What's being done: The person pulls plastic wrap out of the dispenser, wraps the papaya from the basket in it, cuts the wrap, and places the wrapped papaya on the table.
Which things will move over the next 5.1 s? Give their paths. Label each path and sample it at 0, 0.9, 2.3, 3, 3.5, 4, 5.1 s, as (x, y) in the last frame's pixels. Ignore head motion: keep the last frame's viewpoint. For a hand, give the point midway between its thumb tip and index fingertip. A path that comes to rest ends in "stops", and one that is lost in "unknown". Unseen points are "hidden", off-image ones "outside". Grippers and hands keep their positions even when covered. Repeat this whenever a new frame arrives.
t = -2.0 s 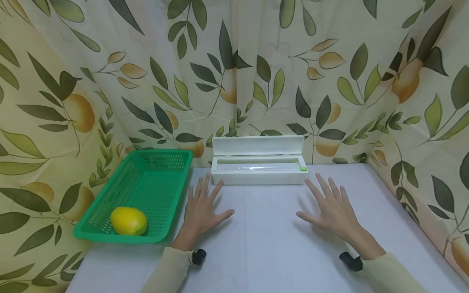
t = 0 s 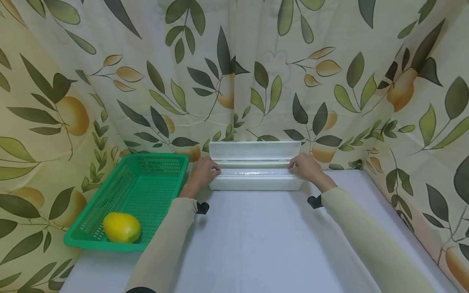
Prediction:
clear plastic wrap sheet: (254, 173) (256, 169) (257, 164) (257, 161) (258, 159) (259, 157) (260, 155)
left hand: (229, 172) (227, 165) (223, 153) (221, 147) (220, 144) (218, 141) (213, 136)
right hand: (297, 170) (302, 163) (309, 152) (313, 146) (316, 142) (320, 139) (327, 137)

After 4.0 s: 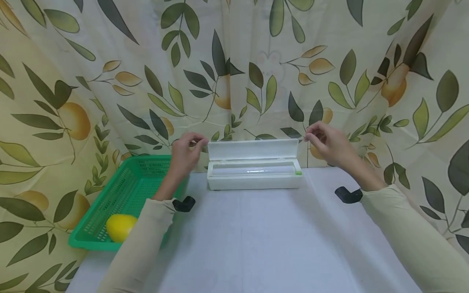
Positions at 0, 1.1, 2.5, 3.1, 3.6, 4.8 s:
clear plastic wrap sheet: (255, 155) (255, 153) (257, 150) (257, 151) (258, 154) (256, 214)
left hand: (215, 141) (210, 136) (205, 128) (201, 131) (198, 137) (208, 241)
right hand: (315, 136) (321, 133) (331, 126) (335, 128) (341, 135) (325, 246)

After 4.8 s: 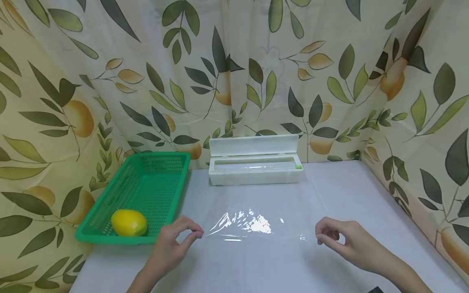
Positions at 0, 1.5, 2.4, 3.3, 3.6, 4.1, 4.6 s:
clear plastic wrap sheet: (256, 208) (258, 217) (260, 220) stops
left hand: (210, 234) (221, 264) (220, 254) (213, 238) (195, 217) (167, 195) (155, 201)
right hand: (325, 237) (314, 256) stops

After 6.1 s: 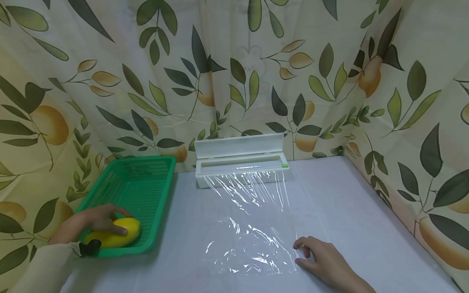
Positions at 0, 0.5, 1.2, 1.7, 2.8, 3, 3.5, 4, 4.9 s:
yellow papaya: (116, 233) (114, 222) (125, 190) (154, 171) (234, 195) (241, 205) (246, 216) stops
left hand: (137, 224) (136, 211) (136, 179) (166, 162) (251, 190) (258, 202) (266, 214) (268, 211) (264, 210)
right hand: (302, 254) (302, 255) (301, 251) (301, 251) (300, 248) (299, 248) (298, 246) (298, 244) (298, 250)

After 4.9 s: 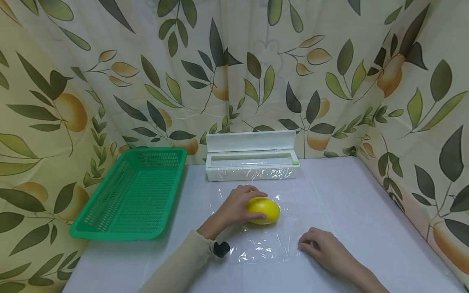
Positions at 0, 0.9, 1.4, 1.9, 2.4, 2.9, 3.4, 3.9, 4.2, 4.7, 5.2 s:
yellow papaya: (259, 211) (253, 227) (253, 227) (253, 227) (253, 227) (253, 227) (253, 227) (255, 222) (255, 219) (256, 210) (258, 204)
clear plastic wrap sheet: (256, 221) (255, 213) (255, 214) (255, 214) (256, 213) (256, 210) (256, 206) (256, 204) (256, 202) (256, 198) (256, 195)
left hand: (274, 206) (237, 227) (229, 248) (226, 252) (219, 261) (218, 254) (219, 236) (221, 224) (221, 219) (220, 205) (222, 190)
right hand: (306, 247) (307, 253) (309, 255) (309, 255) (311, 255) (313, 249) (315, 238) (313, 227) (310, 222) (309, 211) (311, 199)

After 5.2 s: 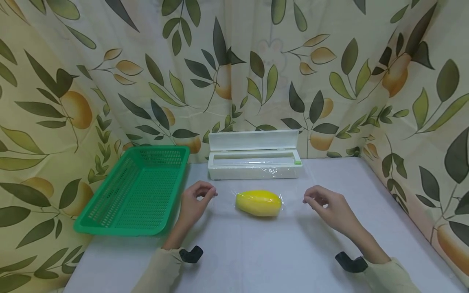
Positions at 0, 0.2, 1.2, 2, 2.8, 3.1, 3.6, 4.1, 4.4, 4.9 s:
left hand: (224, 188) (225, 185) (227, 179) (227, 191) (226, 191) (226, 192) (227, 196) (228, 193) (232, 188) (258, 196)
right hand: (313, 199) (312, 195) (305, 185) (304, 194) (303, 193) (303, 192) (304, 192) (306, 191) (301, 189) (279, 201)

